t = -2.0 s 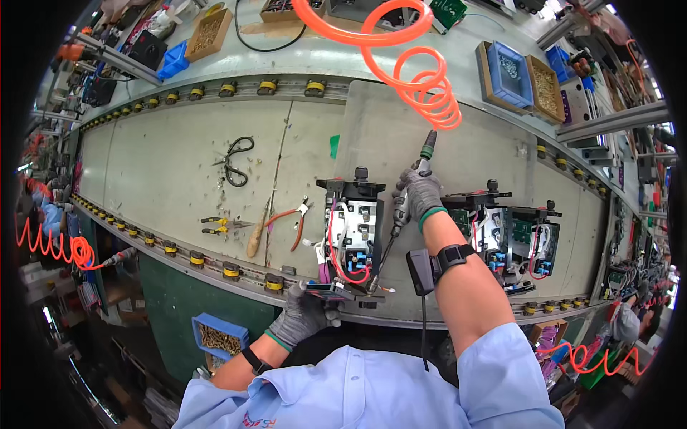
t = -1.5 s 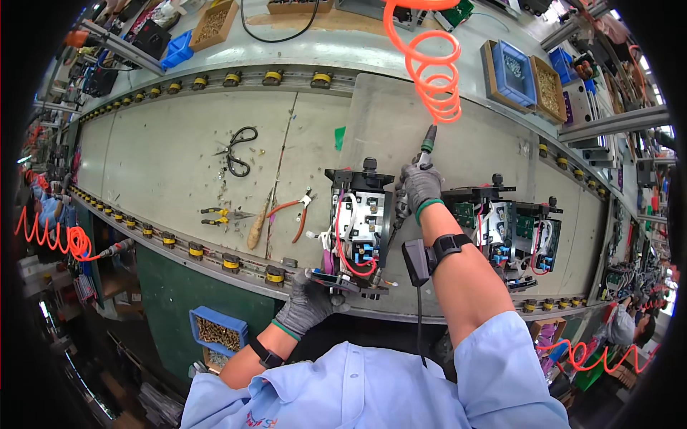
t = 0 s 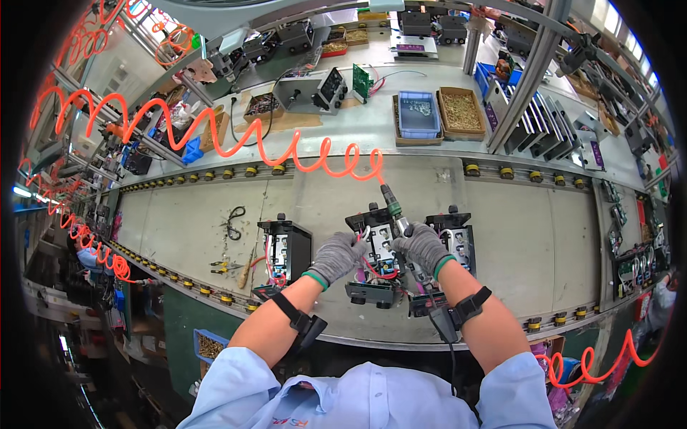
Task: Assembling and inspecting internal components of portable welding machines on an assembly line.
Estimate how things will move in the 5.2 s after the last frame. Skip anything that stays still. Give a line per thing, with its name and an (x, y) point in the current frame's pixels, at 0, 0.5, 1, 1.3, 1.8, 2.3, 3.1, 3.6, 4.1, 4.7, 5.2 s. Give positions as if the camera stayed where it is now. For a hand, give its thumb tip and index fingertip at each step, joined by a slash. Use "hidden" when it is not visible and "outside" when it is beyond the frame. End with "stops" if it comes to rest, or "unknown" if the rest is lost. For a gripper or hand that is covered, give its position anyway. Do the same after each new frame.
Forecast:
pneumatic socket driver with orange coiled hose: (404, 230) (378, 243) (376, 230) (382, 216) (397, 210) (405, 222) (406, 228) (400, 216) (504, 161) (503, 251) (493, 255)
open black welding machine with grey panel: (376, 253) (348, 246) (347, 246) (348, 247) (351, 249) (355, 250) (354, 258) (349, 256) stops
left hand: (366, 245)/(355, 250) (336, 230)/(332, 240) (330, 267)/(325, 279) (338, 272)/(340, 284) (315, 281)/(334, 294) (309, 284)/(339, 300) (311, 284)/(340, 298) (310, 284)/(341, 299) (357, 308)/(362, 313) (405, 303)/(412, 308) (398, 298)/(411, 308)
right hand: (392, 245)/(404, 239) (364, 245)/(373, 242) (359, 236)/(371, 230) (364, 220)/(375, 215) (385, 193)/(395, 195) (398, 209)/(406, 210) (396, 218)/(406, 216) (387, 207)/(394, 205) (487, 147)/(493, 147) (503, 232)/(506, 235) (494, 236)/(494, 238)

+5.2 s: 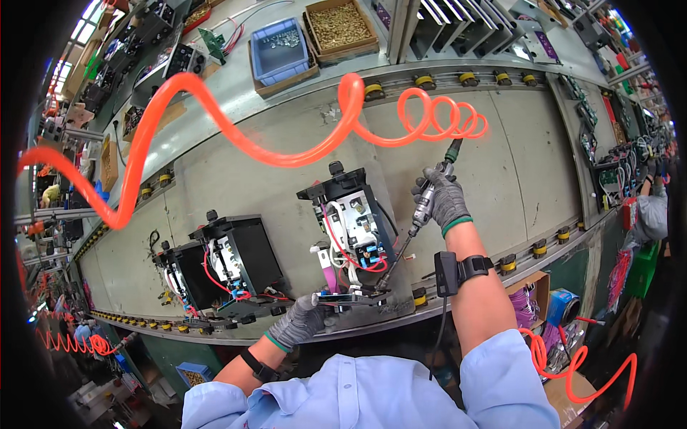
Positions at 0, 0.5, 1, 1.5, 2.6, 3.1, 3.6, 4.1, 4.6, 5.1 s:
pneumatic socket driver with orange coiled hose: (432, 193) (431, 202) (420, 197) (414, 204) (445, 175) (117, 294) hidden (50, 129) (41, 140) hidden
open black welding machine with green circuit panel: (350, 228) (354, 226) (355, 228) (348, 239) (349, 254) (329, 271) stops
left hand: (313, 294)/(341, 291) (304, 288)/(341, 290) (304, 286)/(343, 286) (301, 290)/(344, 290) (343, 304)/(340, 288) (237, 328)/(248, 312) (204, 353)/(210, 340) (199, 373)/(199, 364) (203, 346)/(204, 331) (274, 353)/(275, 327)
right hand: (426, 169)/(429, 171) (429, 179)/(432, 181) (415, 178)/(417, 180) (408, 189)/(414, 188) (428, 157)/(436, 153) (124, 329)/(115, 299) unknown

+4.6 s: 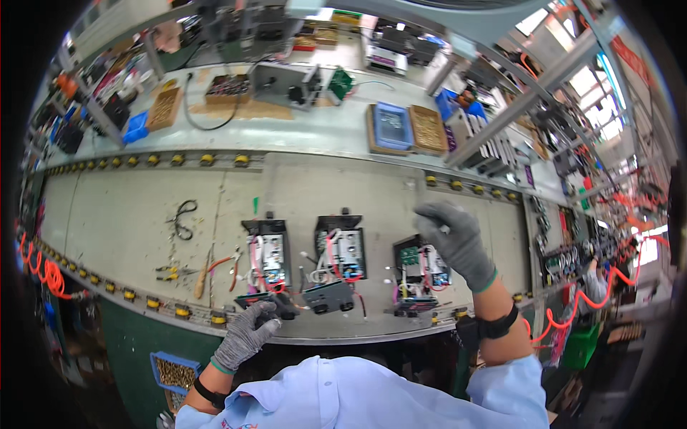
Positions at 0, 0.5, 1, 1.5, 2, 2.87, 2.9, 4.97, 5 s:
open black welding machine with green circuit panel: (421, 270) (421, 270) (421, 270) (421, 270) (425, 266) (413, 267) (410, 265) stops
small silver open-end wrench: hidden hidden hidden (407, 265) (414, 280) stops
left hand: (279, 323)/(275, 310) (381, 321)/(377, 304) (354, 294)/(337, 297) (344, 306)/(329, 303) (417, 315)/(409, 308) (370, 298)/(352, 300) (364, 298)/(347, 305) (387, 326)/(364, 303) (387, 326)/(364, 303)
right hand: (425, 224)/(424, 215) (407, 308)/(408, 302) (399, 310)/(398, 308) (402, 273)/(400, 272) (397, 315)/(394, 311) (408, 303)/(405, 296) (407, 303)/(403, 297) (382, 311)/(375, 307) (381, 311)/(374, 307)

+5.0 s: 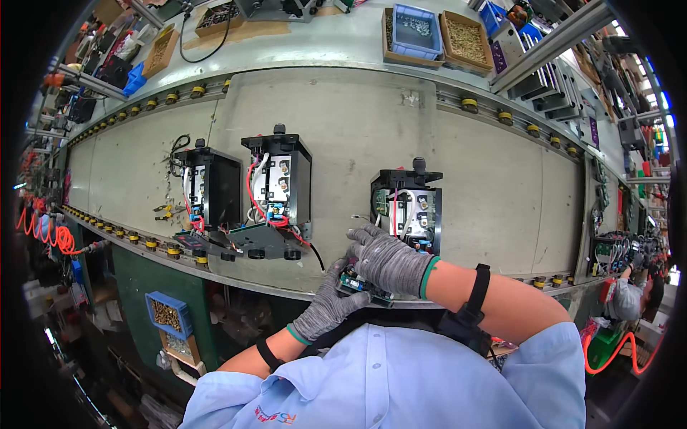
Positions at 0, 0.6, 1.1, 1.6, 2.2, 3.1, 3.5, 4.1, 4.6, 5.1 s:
open black welding machine with green circuit panel: (407, 220) (407, 218) (407, 217) (407, 218) (406, 220) (402, 221) (394, 226) (387, 224) stops
left hand: (369, 298)/(352, 258) (369, 299)/(353, 257) (370, 298)/(353, 258) (372, 301)/(354, 259) (373, 304)/(357, 261) (369, 297)/(356, 260) (361, 300)/(351, 265) (356, 298)/(348, 263) stops
right hand: (369, 274)/(363, 266) (369, 270)/(365, 262) (371, 271)/(363, 261) (373, 272)/(361, 262) (377, 274)/(367, 263) (378, 256)/(374, 244) (425, 280)/(430, 271) (412, 291)/(408, 303) (400, 288)/(393, 297) (397, 289)/(388, 296)

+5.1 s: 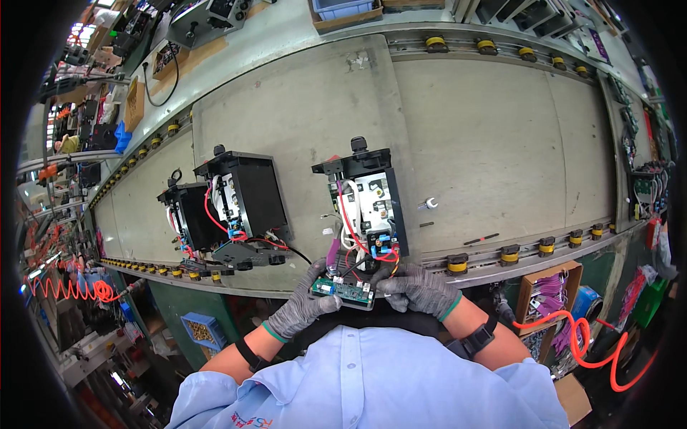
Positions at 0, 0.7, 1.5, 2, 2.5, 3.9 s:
open black welding machine with green circuit panel: (364, 211) (366, 211) (369, 213) (372, 212) (373, 211) (378, 218)
right hand: (382, 281)/(377, 288) (380, 283)/(377, 285) (382, 279)/(381, 283) (376, 287)/(387, 286) (378, 283)/(391, 283) (385, 305)/(391, 286)

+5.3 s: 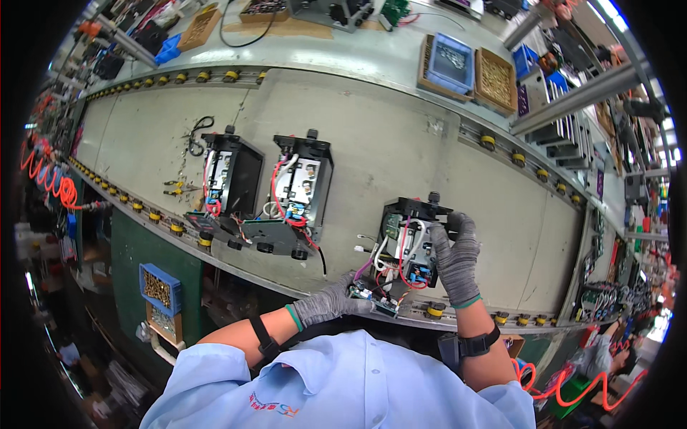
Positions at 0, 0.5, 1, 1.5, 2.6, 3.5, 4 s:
left hand: (372, 311)/(370, 276) (381, 312)/(372, 281) (388, 292)/(374, 274) (393, 287)/(385, 275) (383, 297)/(378, 276) (256, 248)/(264, 254) (250, 252)/(246, 243)
right hand: (431, 228)/(450, 217) (430, 198)/(436, 188) (428, 198)/(436, 190) (424, 198)/(434, 190) (431, 203)/(441, 197) (438, 204)/(446, 200) (439, 200)/(445, 197)

